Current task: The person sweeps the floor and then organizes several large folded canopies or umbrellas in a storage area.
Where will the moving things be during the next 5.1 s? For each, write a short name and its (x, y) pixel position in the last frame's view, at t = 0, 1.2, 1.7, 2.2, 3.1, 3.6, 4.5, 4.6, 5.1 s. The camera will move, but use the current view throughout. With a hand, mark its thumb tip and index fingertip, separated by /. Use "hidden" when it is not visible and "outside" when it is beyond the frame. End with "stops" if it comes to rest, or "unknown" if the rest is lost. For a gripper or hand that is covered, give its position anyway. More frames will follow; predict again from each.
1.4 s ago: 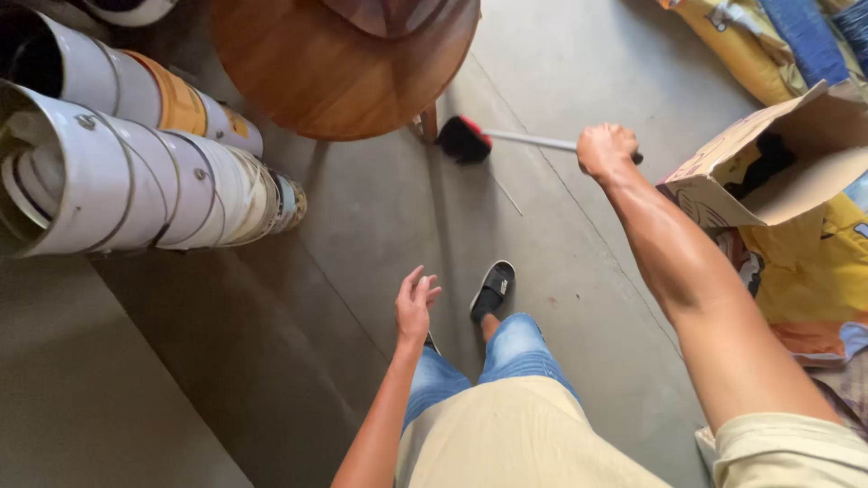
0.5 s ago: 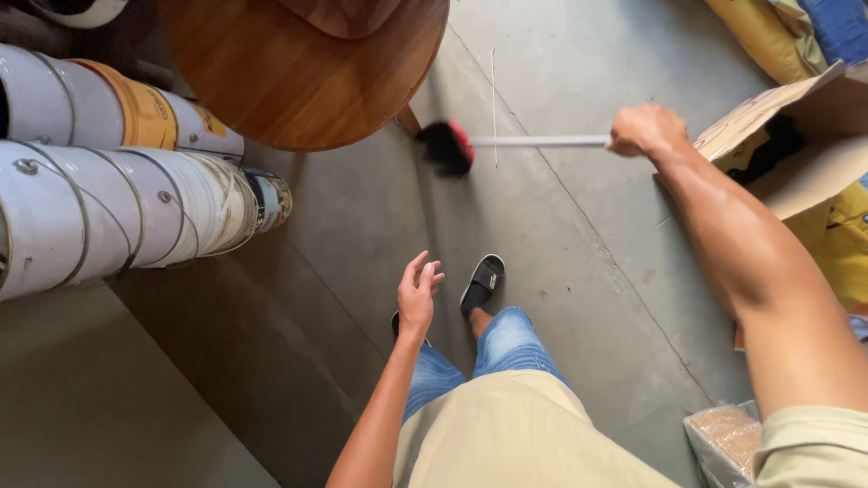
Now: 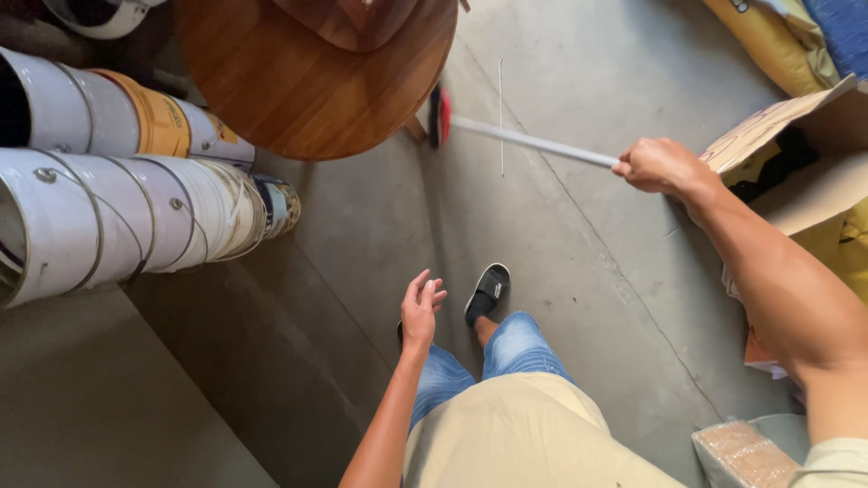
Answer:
broom with red and black head: (526, 141) (581, 112) (575, 84) (562, 77) (628, 171) (549, 27) outside outside outside
thin metal rod: (502, 117) (505, 70) hidden hidden hidden outside stops
left hand: (429, 282)/(428, 270) (449, 270)/(446, 257) (447, 251)/(446, 241) (444, 161)/(446, 151) (478, 120)/(478, 116) (530, 68)/(526, 65) outside outside outside
right hand: (613, 164)/(618, 166) (658, 108)/(657, 117) (657, 134)/(673, 143) (650, 48)/(661, 34) (590, 255)/(605, 244) (543, 69)/(540, 78) (613, 2)/(613, 3) outside outside

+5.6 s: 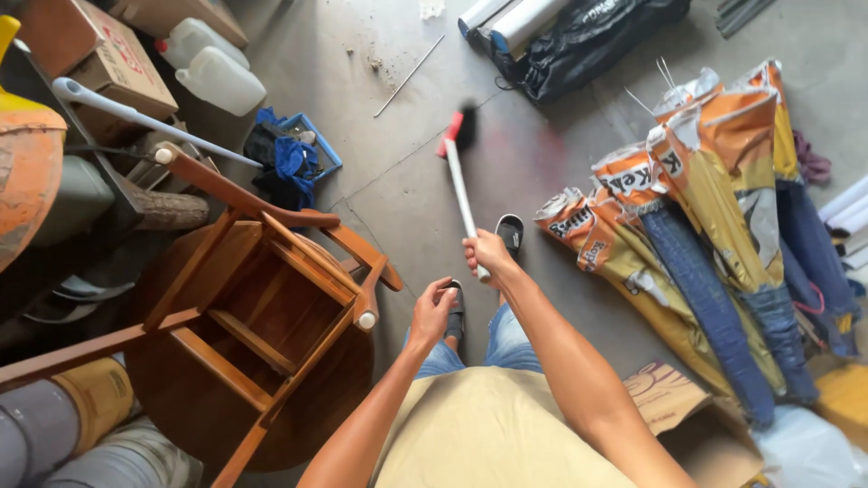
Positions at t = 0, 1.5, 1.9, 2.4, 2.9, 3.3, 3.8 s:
broom with red and black head: (461, 192) (321, 107) (257, 96) (219, 120) (205, 125) stops
left hand: (453, 290)/(450, 278) (314, 90)/(297, 91) (212, 99)/(201, 102) (233, 91)/(229, 105) (226, 93)/(227, 110) (231, 113)/(230, 133) (423, 288)/(425, 304)
right hand: (465, 241)/(466, 243) (278, 46)/(279, 66) (133, 10)/(133, 37) (81, 86)/(92, 85) (112, 89)/(97, 91) (223, 110)/(221, 112) (409, 266)/(413, 280)

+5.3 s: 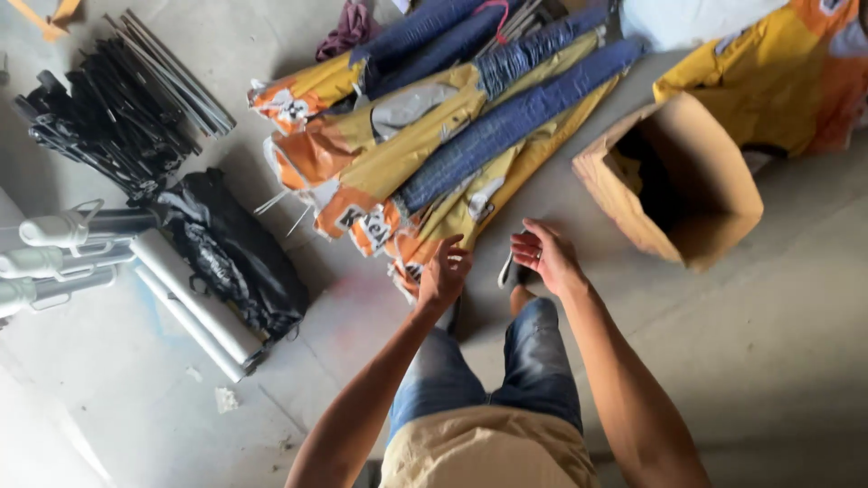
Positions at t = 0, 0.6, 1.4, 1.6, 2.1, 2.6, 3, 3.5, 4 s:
folded yellow-orange umbrella in blue sleeve: (454, 92) (454, 92) (458, 95) (461, 84) (486, 27) (638, 161) (708, 281) (646, 332) (642, 308)
left hand: (470, 258)/(461, 238) (490, 152)/(468, 104) (447, 127)/(435, 90) (445, 121)/(434, 87) (486, 105)/(452, 75) (652, 198)/(564, 115) (759, 281)/(670, 230) (678, 339)/(609, 308) (642, 324)/(577, 283)
right hand: (529, 223)/(524, 225) (514, 105)/(513, 114) (494, 68)/(492, 70) (500, 57)/(498, 57) outside (624, 124)/(664, 48) (668, 264)/(689, 214) (622, 316)/(631, 270) (627, 321)/(614, 250)

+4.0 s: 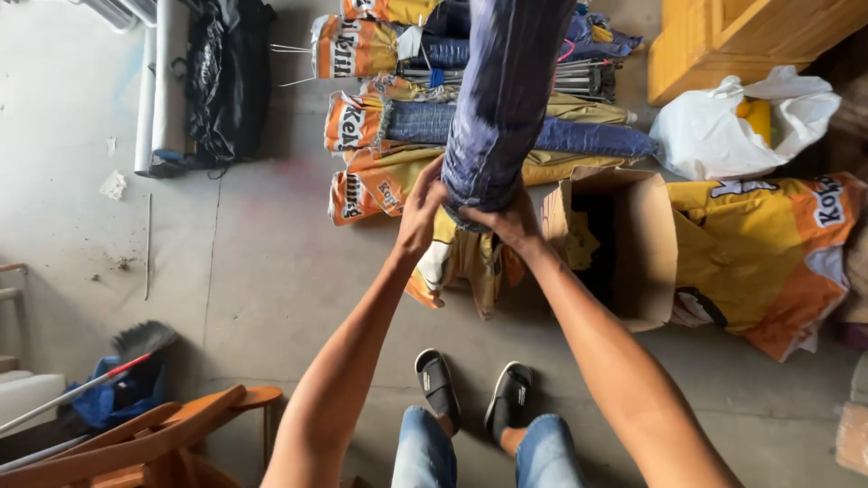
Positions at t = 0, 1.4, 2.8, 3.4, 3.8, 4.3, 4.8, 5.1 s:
folded yellow-orange umbrella in blue sleeve: (477, 210) (475, 195) (487, 222) (468, 232) (460, 232) (457, 226) stops
left hand: (461, 199)/(439, 152) (467, 211)/(432, 143) (482, 236)/(461, 209) (470, 254)/(420, 178) (460, 232)/(444, 181) (466, 232)/(436, 179) (462, 235)/(446, 194) (448, 229)/(437, 191)
right hand: (455, 209)/(492, 151) (481, 195)/(499, 140) (478, 229)/(490, 200) (467, 225)/(479, 200) (460, 226)/(475, 194) (458, 227)/(475, 192) (460, 226)/(477, 160) (452, 227)/(476, 174)

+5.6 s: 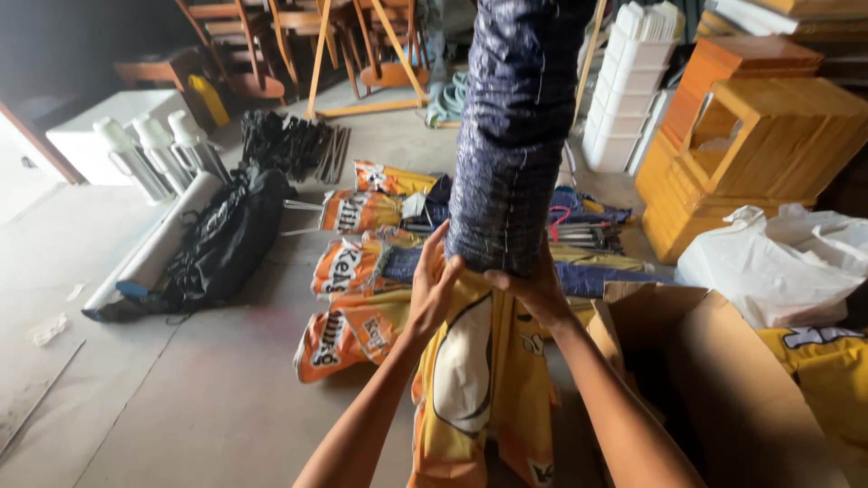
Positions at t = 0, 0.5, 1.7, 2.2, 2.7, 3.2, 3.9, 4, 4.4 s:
folded yellow-orange umbrella in blue sleeve: (490, 264) (462, 269) (400, 288) (442, 288) (493, 264) (497, 257) (469, 268) (469, 269) (488, 280)
left hand: (464, 267)/(449, 225) (458, 323)/(418, 264) (424, 347)/(393, 307) (441, 332)/(419, 310) (481, 331)/(451, 304) (492, 256)/(445, 201) (481, 278)/(438, 238) (480, 278)/(437, 239) (493, 292)/(457, 249)
right hand: (489, 276)/(515, 213) (460, 308)/(489, 232) (440, 365)/(448, 268) (446, 327)/(477, 291) (554, 245)/(550, 178) (481, 238)/(503, 182) (479, 285)/(481, 239) (477, 287)/(484, 241) (490, 296)/(501, 240)

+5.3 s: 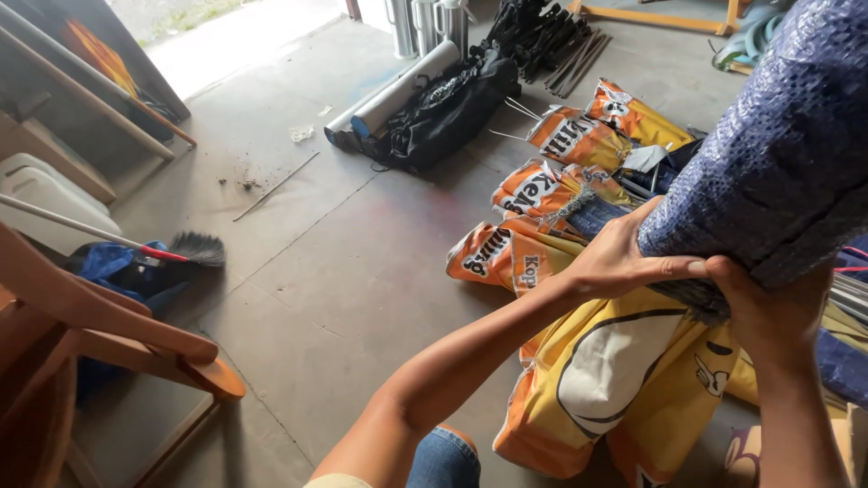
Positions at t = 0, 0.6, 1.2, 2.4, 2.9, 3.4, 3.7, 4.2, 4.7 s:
folded yellow-orange umbrella in blue sleeve: (705, 258) (726, 308) (688, 283) (740, 260) outside hidden hidden hidden hidden
left hand: (700, 271)/(690, 208) (719, 337)/(712, 251) (675, 272)/(665, 167) (760, 282)/(721, 192) (807, 369)/(713, 207) outside unknown
right hand: (714, 264)/(785, 199) (733, 320)/(805, 263) (700, 246)/(788, 181) outside unknown

